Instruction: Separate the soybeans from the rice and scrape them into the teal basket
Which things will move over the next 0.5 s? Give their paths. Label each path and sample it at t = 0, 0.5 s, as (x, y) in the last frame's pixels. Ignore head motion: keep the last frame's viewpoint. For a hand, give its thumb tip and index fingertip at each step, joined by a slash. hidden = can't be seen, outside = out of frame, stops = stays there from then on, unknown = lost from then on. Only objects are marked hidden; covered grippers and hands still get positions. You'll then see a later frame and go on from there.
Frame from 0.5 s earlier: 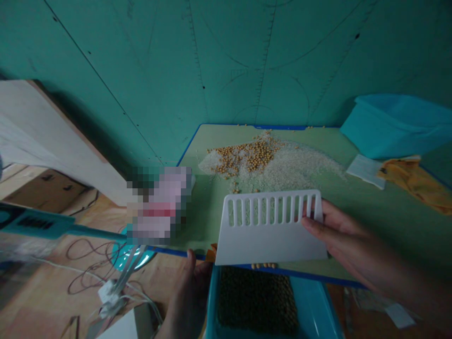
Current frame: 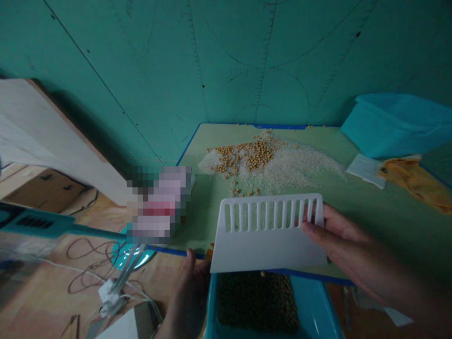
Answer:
white slotted plastic scraper: (270, 233) (277, 225)

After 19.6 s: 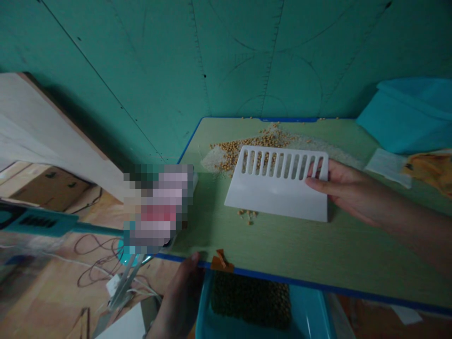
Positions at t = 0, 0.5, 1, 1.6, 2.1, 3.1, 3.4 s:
white slotted plastic scraper: (280, 183) (278, 195) (271, 203) (292, 234) (290, 209) (282, 219) (331, 171)
teal basket with beans: (263, 309) (263, 311) (262, 311) (261, 312) (245, 313) (241, 317) (255, 320)
left hand: (203, 252)/(209, 242) (202, 253)/(214, 240) (202, 253)/(217, 243) (202, 252)/(211, 239) (193, 259)/(195, 273) (185, 262)/(195, 272) (196, 258)/(202, 277)
right hand: (298, 178)/(299, 171) (299, 191)/(300, 186) (291, 201)/(285, 192) (317, 234)/(309, 224) (310, 209)/(303, 197) (304, 218)/(299, 207) (342, 181)/(346, 161)

